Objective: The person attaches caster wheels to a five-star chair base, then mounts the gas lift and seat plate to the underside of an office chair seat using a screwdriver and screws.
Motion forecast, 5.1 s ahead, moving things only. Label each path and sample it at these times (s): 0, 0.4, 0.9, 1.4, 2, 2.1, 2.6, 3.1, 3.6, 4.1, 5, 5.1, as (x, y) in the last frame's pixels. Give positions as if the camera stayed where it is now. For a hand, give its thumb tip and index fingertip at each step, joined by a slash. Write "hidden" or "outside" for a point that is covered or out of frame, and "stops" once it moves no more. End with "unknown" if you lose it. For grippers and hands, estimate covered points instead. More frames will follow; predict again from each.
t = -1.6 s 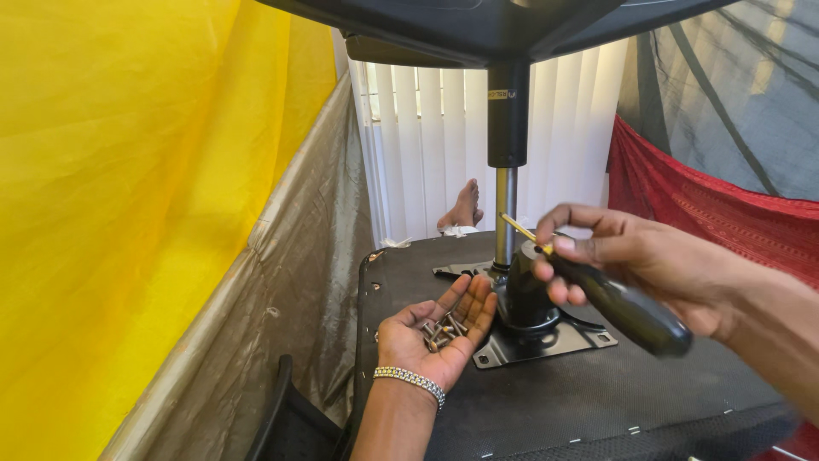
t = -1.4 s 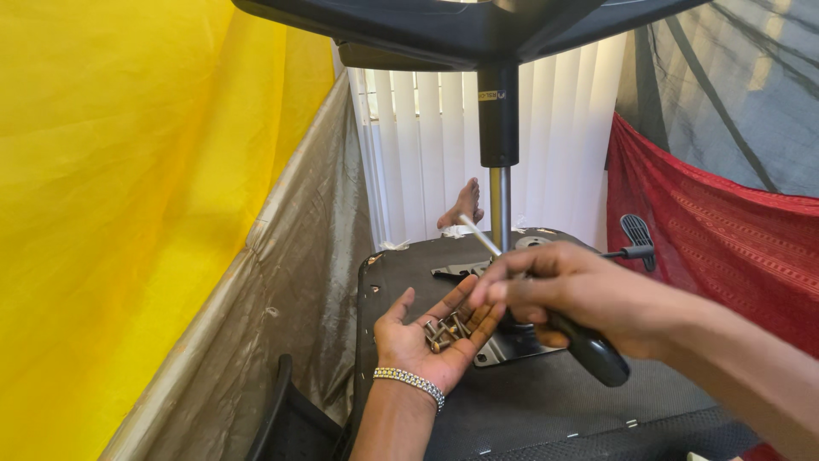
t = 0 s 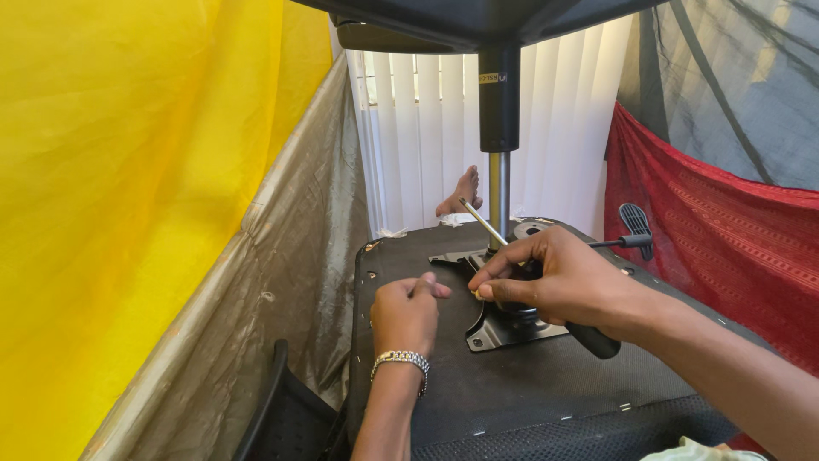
black-handled screwdriver: (544, 289) (542, 294) (509, 299) (502, 309) (522, 309) (512, 311) (507, 296) (485, 254) (503, 231) (490, 241) (474, 244) (466, 244)
metal screw: (477, 293) (476, 300) (471, 324) (468, 340) (474, 344) stops
left hand: (425, 285)/(437, 302) (474, 304)/(471, 292) (467, 341)/(466, 325) (458, 348)/(461, 332) (467, 343)/(470, 329) (470, 345)/(466, 332) (472, 343)/(468, 336) (470, 336)/(463, 330) (471, 343)/(474, 329) (465, 336)/(470, 325) (478, 326)/(475, 321) (476, 329)/(472, 324)
right hand: (477, 287)/(477, 291) (474, 292)/(478, 298) (476, 321)/(467, 306) (485, 337)/(470, 324) (510, 325)/(479, 305) (504, 302)/(473, 286) (499, 272)/(461, 284) (488, 262)/(472, 275) (485, 240)/(494, 262) (470, 260)/(486, 269) (457, 263)/(453, 222) (456, 256)/(445, 221)

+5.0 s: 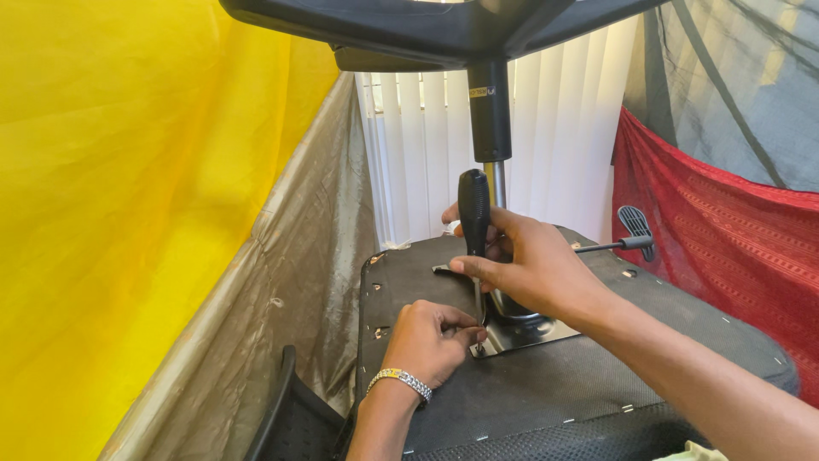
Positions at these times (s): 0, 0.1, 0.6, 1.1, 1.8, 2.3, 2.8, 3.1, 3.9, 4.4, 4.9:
right hand: (459, 268)/(455, 227) (458, 260)/(448, 226) (466, 262)/(475, 233) (447, 267)/(463, 231) (457, 269)/(475, 232) (461, 266)/(465, 230) (466, 259)/(450, 230) (459, 275)/(482, 233) (448, 257)/(446, 219) (442, 268)/(467, 225) (457, 271)/(480, 239)

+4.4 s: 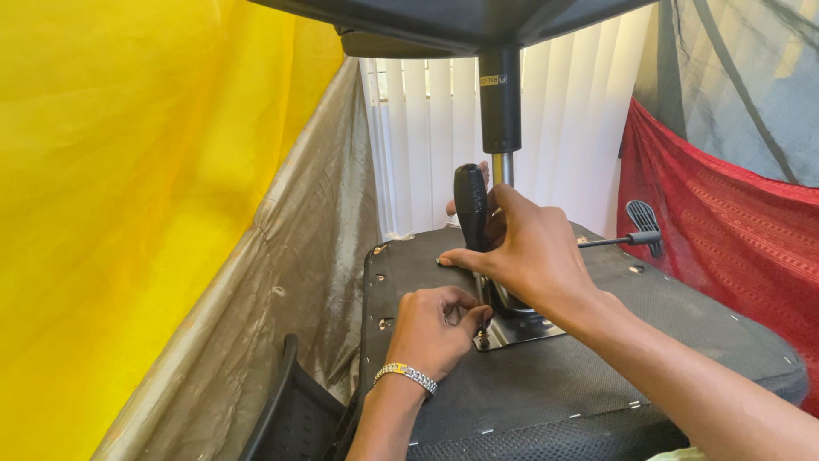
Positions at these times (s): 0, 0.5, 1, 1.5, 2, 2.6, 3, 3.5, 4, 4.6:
right hand: (448, 259)/(474, 216) (463, 263)/(487, 231) (459, 262)/(466, 224) (455, 251)/(443, 215) (460, 247)/(454, 223) (461, 257)/(452, 214) (460, 266)/(495, 229) (464, 249)/(470, 213) (455, 245)/(444, 206) (464, 247)/(452, 209)

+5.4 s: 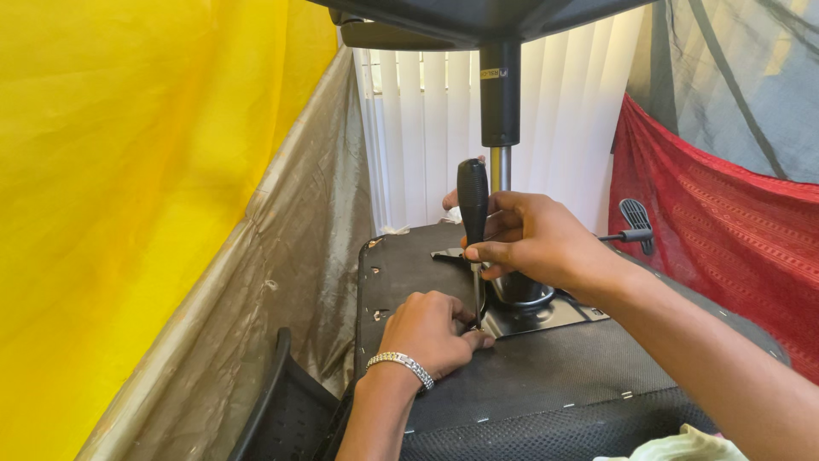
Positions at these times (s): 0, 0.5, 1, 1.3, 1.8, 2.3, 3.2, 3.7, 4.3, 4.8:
black-handled screwdriver: (475, 237) (485, 241) (484, 236) (483, 233) (487, 235) (474, 238) (479, 239) (487, 238) (596, 268) (598, 277)
left hand: (488, 344)/(466, 329) (483, 340)/(464, 333) (475, 311)/(473, 307) (478, 309)/(478, 306) (480, 307)/(479, 306) (482, 305)/(480, 302) (480, 309)/(475, 309) (480, 320)/(476, 306) (469, 322)/(461, 323) (463, 323)/(457, 325)
right hand: (471, 249)/(462, 222) (468, 260)/(473, 217) (467, 264)/(488, 229) (457, 244)/(461, 223) (465, 243)/(455, 219) (467, 247)/(455, 217) (463, 256)/(477, 209) (466, 244)/(496, 231) (574, 295)/(581, 295) (568, 302)/(573, 295)

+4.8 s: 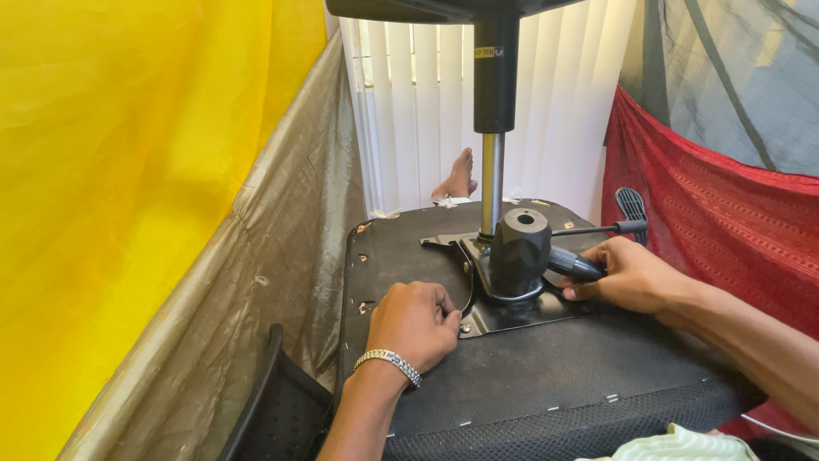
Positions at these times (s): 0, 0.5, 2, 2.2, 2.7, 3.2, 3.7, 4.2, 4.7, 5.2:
black-handled screwdriver: (592, 270) (587, 265) (622, 249) (600, 271) (587, 274) (632, 248) (630, 251) (624, 257) (620, 257) (632, 225)
left hand: (456, 318)/(450, 320) (454, 319)/(447, 324) (527, 287)/(568, 271) (524, 292)/(556, 279) (515, 284)/(561, 276) (554, 280)/(570, 295) (588, 314)/(565, 311) (584, 309)/(567, 306) (584, 300)/(572, 288) (590, 298)/(570, 297)
right hand: (562, 295)/(568, 289) (560, 289)/(564, 283) (570, 280)/(558, 270) (565, 304)/(558, 285) (547, 306)/(547, 298) (587, 279)/(588, 270) (589, 287)/(588, 276) (590, 290)/(593, 278) (588, 294)/(588, 280) (589, 250)/(599, 248)

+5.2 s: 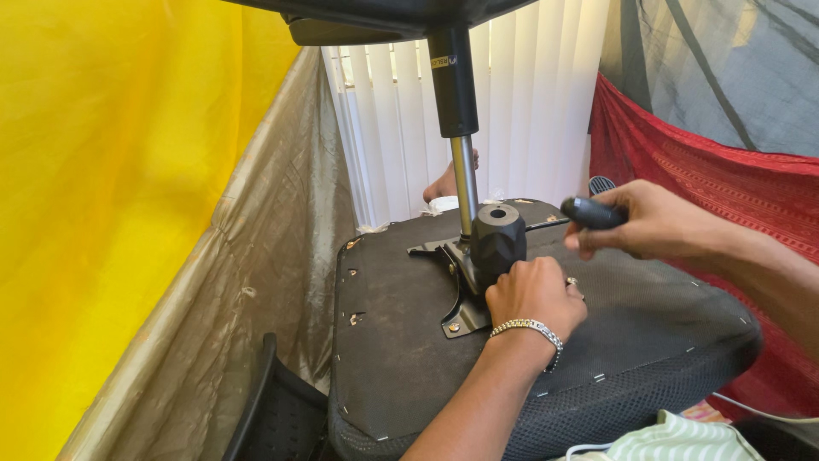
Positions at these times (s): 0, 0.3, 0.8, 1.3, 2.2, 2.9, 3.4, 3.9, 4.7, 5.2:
black-handled screwdriver: (610, 218) (600, 187) (601, 189) (600, 255) (590, 258) (618, 172) (597, 186) (577, 193) (591, 189) (596, 194)
left hand: (574, 291)/(555, 291) (574, 294)/(556, 292) (568, 292)/(553, 294) (571, 307)/(551, 297) (565, 303)/(554, 292) (579, 287)/(568, 288) (575, 285)/(566, 284) (574, 286)/(565, 283) (572, 272)/(567, 269) (569, 297)/(561, 290)
right hand: (570, 244)/(581, 241) (592, 135)/(584, 152) (579, 137)/(585, 152) (578, 283)/(571, 281) (558, 295)/(570, 293) (610, 108)/(616, 155) (583, 133)/(596, 174) (591, 157)/(559, 157) (591, 155)/(576, 114) (591, 159)/(595, 102)

